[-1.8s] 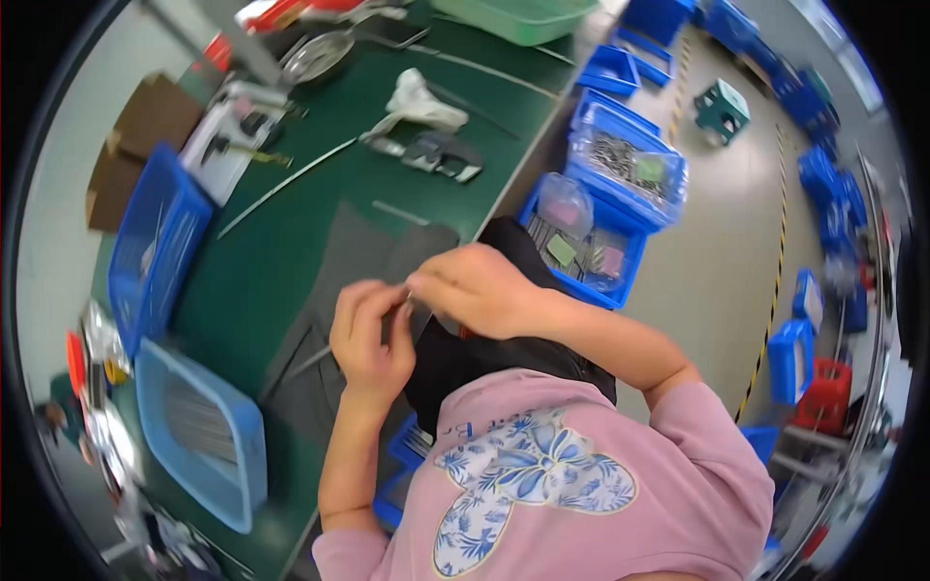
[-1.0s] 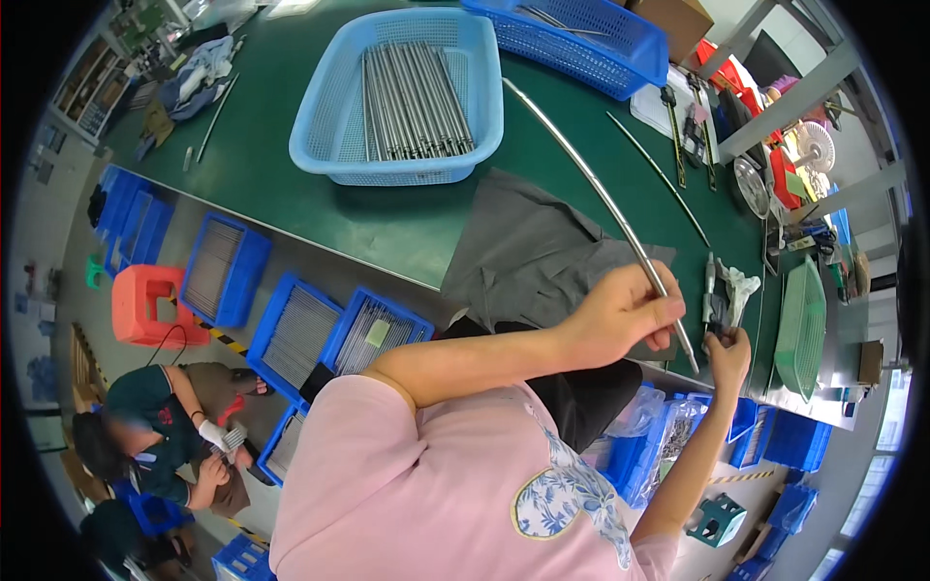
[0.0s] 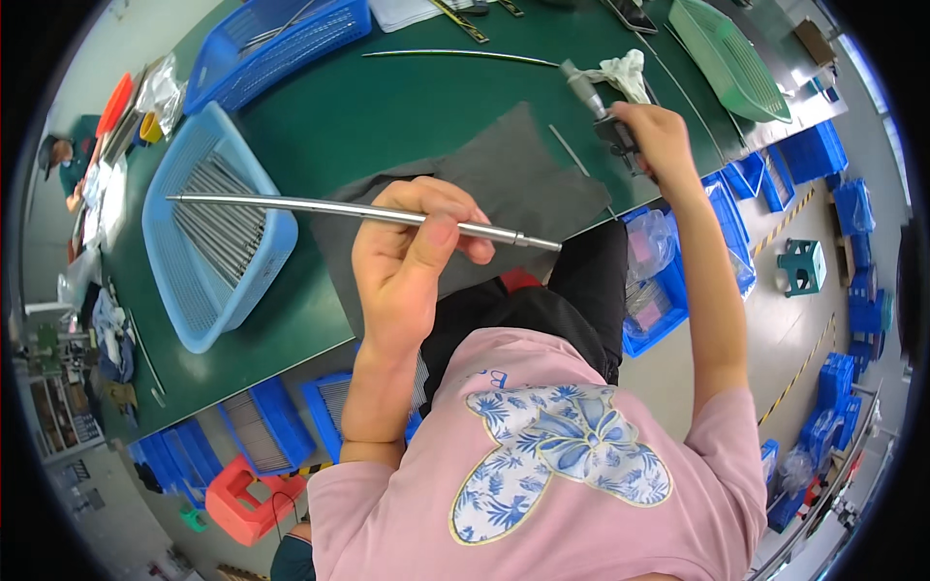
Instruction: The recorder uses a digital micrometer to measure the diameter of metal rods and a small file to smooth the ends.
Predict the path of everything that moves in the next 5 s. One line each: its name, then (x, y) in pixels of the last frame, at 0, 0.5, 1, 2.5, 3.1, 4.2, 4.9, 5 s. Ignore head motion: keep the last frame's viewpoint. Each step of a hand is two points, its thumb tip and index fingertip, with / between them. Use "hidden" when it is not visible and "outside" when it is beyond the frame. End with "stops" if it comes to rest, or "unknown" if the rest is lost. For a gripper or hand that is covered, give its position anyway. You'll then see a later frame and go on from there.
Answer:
long steel rod: (371, 212) (501, 199) (494, 202) (492, 211) (483, 215) (486, 227) stops
digital micrometer: (609, 125) (704, 237) (685, 234) (663, 238) (658, 238) (648, 249) stops
left hand: (441, 217)/(455, 210) (547, 229)/(553, 227) (552, 240)/(550, 242) (533, 243)/(533, 237) (513, 241)/(514, 236) (510, 251)/(510, 248) stops
right hand: (617, 106)/(612, 127) (756, 192)/(668, 199) (714, 169)/(652, 193) (708, 168)/(619, 188) (714, 170)/(604, 194) (706, 175)/(595, 204) stops

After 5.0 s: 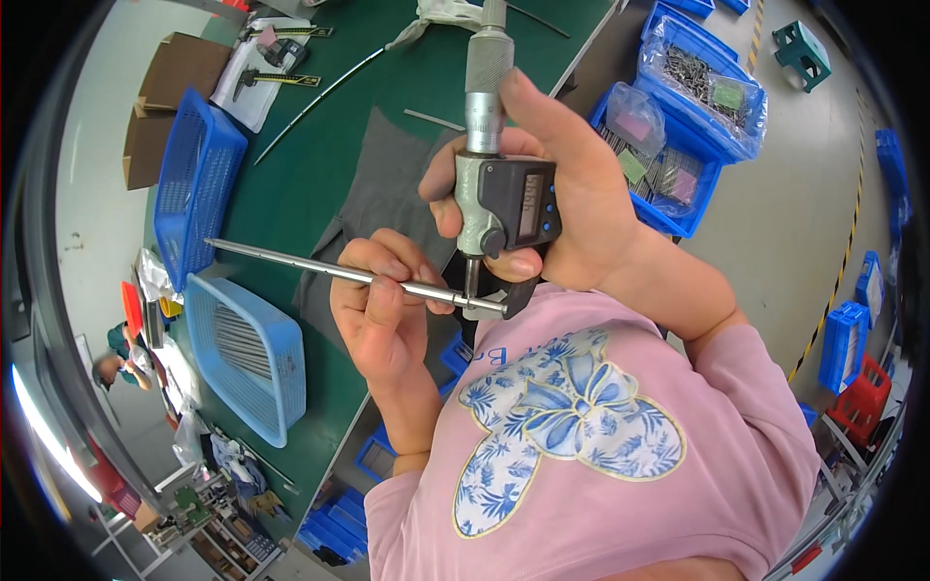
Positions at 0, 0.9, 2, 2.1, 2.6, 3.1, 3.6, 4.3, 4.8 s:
long steel rod: (356, 275) (375, 313) (353, 292) (357, 285) (376, 269) (369, 269) (373, 265) (372, 274) (376, 278)
digital micrometer: (501, 193) (465, 115) (495, 198) (505, 192) (532, 159) (523, 173) (520, 180) (504, 193) (502, 201)
left hand: (379, 285)/(395, 272) (338, 425)/(357, 443) (398, 250)/(386, 209) (379, 259)/(400, 233) (388, 266)/(429, 255) (406, 261)/(442, 257) (410, 261)/(445, 257) (390, 275)/(424, 271) (390, 280)/(428, 279)
right hand: (518, 62)/(425, 190) (431, 115)/(430, 100) (468, 187)/(466, 182) (497, 160)/(475, 174) (538, 38)/(454, 146) (527, 53)/(447, 166) (537, 42)/(446, 173) (502, 68)/(431, 189) (510, 75)/(441, 198)

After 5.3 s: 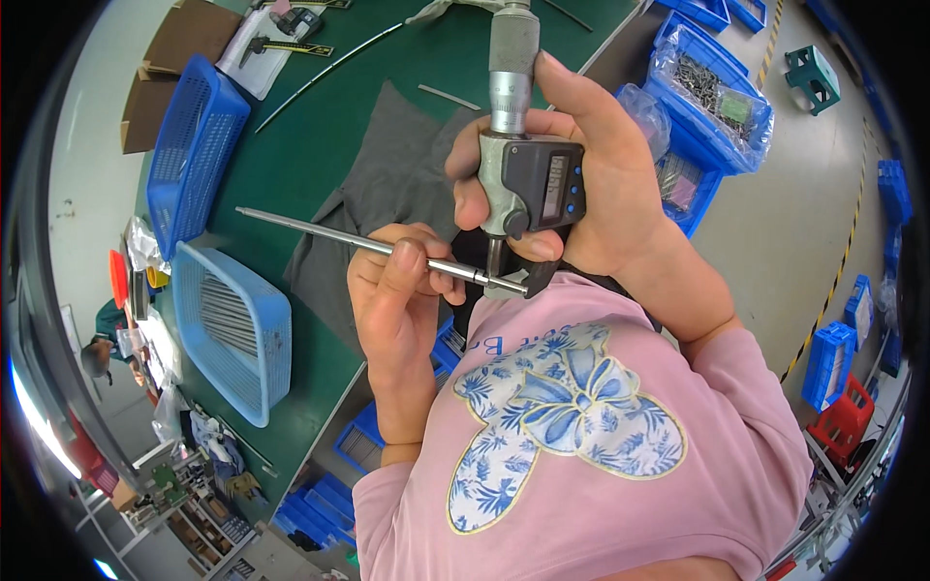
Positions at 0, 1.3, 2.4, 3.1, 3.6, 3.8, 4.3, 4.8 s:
long steel rod: (381, 247) (381, 224) stops
long steel rod: (327, 68) (321, 85) (343, 246) (341, 254) (353, 253) (357, 252) (376, 245) (384, 249)
digital micrometer: (526, 174) (670, 172) (603, 150) (585, 159) (589, 165) (589, 166) (571, 173) (566, 174)
left hand: (393, 248)/(433, 251) (356, 68)/(354, 67) (441, 231)/(437, 211) (459, 254)/(447, 232) (458, 257)/(444, 233) (457, 257)/(443, 234) (441, 261)/(431, 234) (433, 261)/(419, 234)
right hand: (554, 48)/(463, 167) (694, 147)/(650, 133) (653, 48)/(543, 111) (602, 48)/(506, 131) (614, 50)/(508, 134) (619, 44)/(504, 136) (618, 44)/(488, 155) (592, 57)/(481, 151)

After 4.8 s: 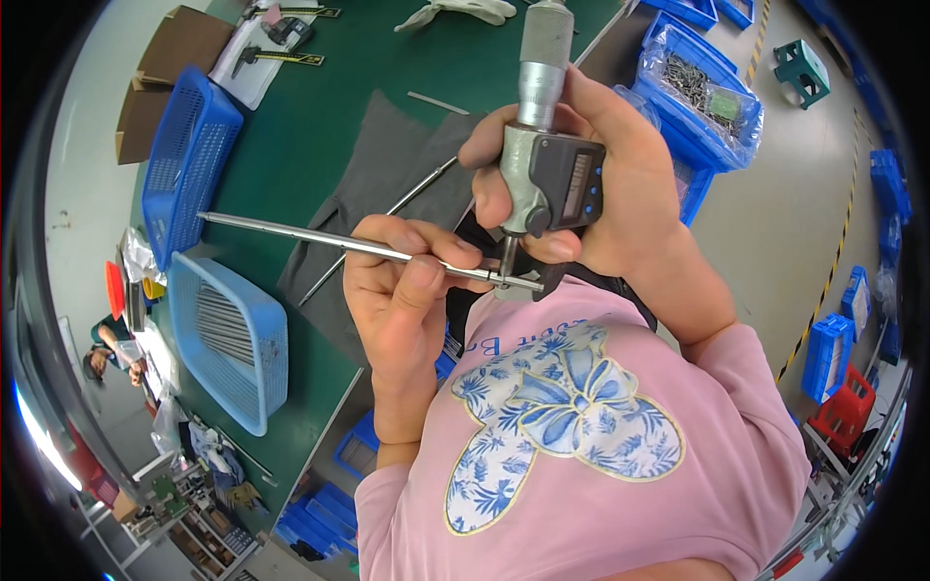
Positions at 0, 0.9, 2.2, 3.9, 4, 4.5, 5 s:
long steel rod: (371, 248) (346, 254) (359, 245) (377, 266) stops
digital micrometer: (549, 171) (544, 160) (570, 145) (536, 177) (535, 177) (542, 182) (550, 183)
left hand: (423, 263)/(408, 237) (380, 265)/(381, 234) (359, 236)/(388, 228) (387, 262)/(409, 262) (383, 264)/(408, 260) (382, 265)/(405, 264) (389, 265)/(415, 261)
right hand: (571, 56)/(466, 152) (569, 57)/(474, 138) (621, 59)/(511, 116) (554, 54)/(470, 172) (552, 58)/(466, 171) (554, 58)/(463, 176) (574, 54)/(476, 171)

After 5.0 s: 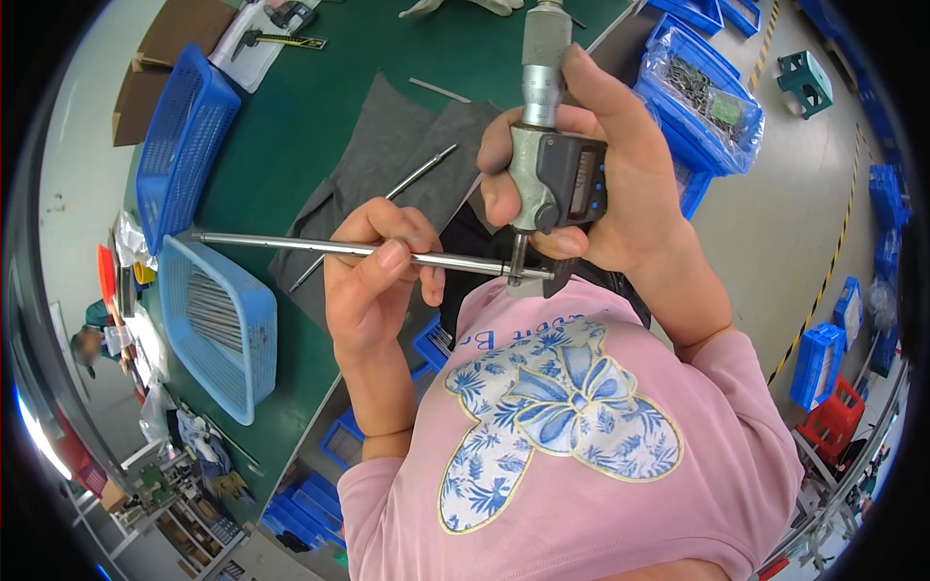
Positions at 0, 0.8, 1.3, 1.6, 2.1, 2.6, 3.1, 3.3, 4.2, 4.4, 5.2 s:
long steel rod: (372, 251) (369, 258) (369, 263) (372, 266) (375, 269) (372, 277) (359, 260) (222, 182) (191, 169) (181, 175) hidden
digital micrometer: (554, 170) (550, 172) (604, 167) (594, 174) (628, 166) (620, 191) (583, 126) (493, 84) (443, 63) (450, 59) (433, 56)
left hand: (385, 248)/(411, 246) (377, 259)/(408, 248) (367, 262)/(394, 258) (366, 265)/(395, 257) (366, 270)/(395, 262) (360, 280)/(393, 271) (355, 261)/(388, 253) (241, 160)/(256, 166) (199, 151)/(176, 180) (194, 173)/(180, 169) (204, 164)/(203, 161)
right hand: (583, 44)/(479, 155) (574, 61)/(474, 138) (566, 55)/(459, 170) (560, 68)/(468, 160) (566, 63)/(464, 172) (568, 71)/(468, 176) (552, 55)/(454, 156) (532, 45)/(502, 69) (485, 68)/(490, 63) (490, 67)/(494, 60) (473, 73)/(478, 59)

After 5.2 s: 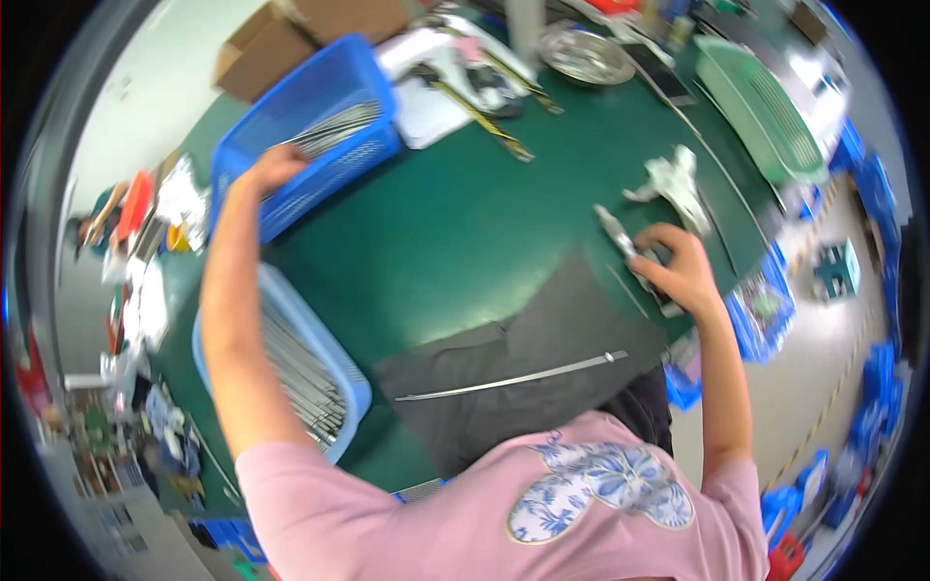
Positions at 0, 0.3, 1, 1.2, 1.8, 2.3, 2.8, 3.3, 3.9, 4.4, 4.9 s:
long steel rod: (513, 381) (513, 381) (511, 365) (511, 364) (538, 381) (543, 382) (544, 379) (531, 385) (534, 380) (536, 381) (544, 383)
long dark flat file: (716, 229) (716, 229) (713, 228) (718, 247) (732, 313) (627, 358) (631, 357) (696, 240) stops
short thin gray file: (628, 292) (628, 292) (628, 292) (628, 292) (628, 292) (628, 292) (628, 292) (628, 292) (680, 309) (656, 356) (635, 383)
left hand: (306, 170)/(303, 162) (313, 172)/(297, 179) (572, 354)/(574, 348) (565, 350)/(567, 345) (597, 377)/(602, 371) (595, 373)/(600, 369) (598, 370)/(602, 368) (611, 381)/(607, 379) (614, 376)/(609, 376) (606, 371)/(607, 369) (600, 372)/(608, 369)
right hand: (636, 264)/(641, 246) (619, 252)/(631, 233) (716, 203)/(722, 206) (712, 203)/(717, 208) (723, 336)/(727, 316) (622, 441)/(628, 403) (634, 435)/(638, 398) (679, 285)/(680, 271) (685, 285)/(688, 285) (668, 366)/(671, 357) (628, 407)/(628, 401)

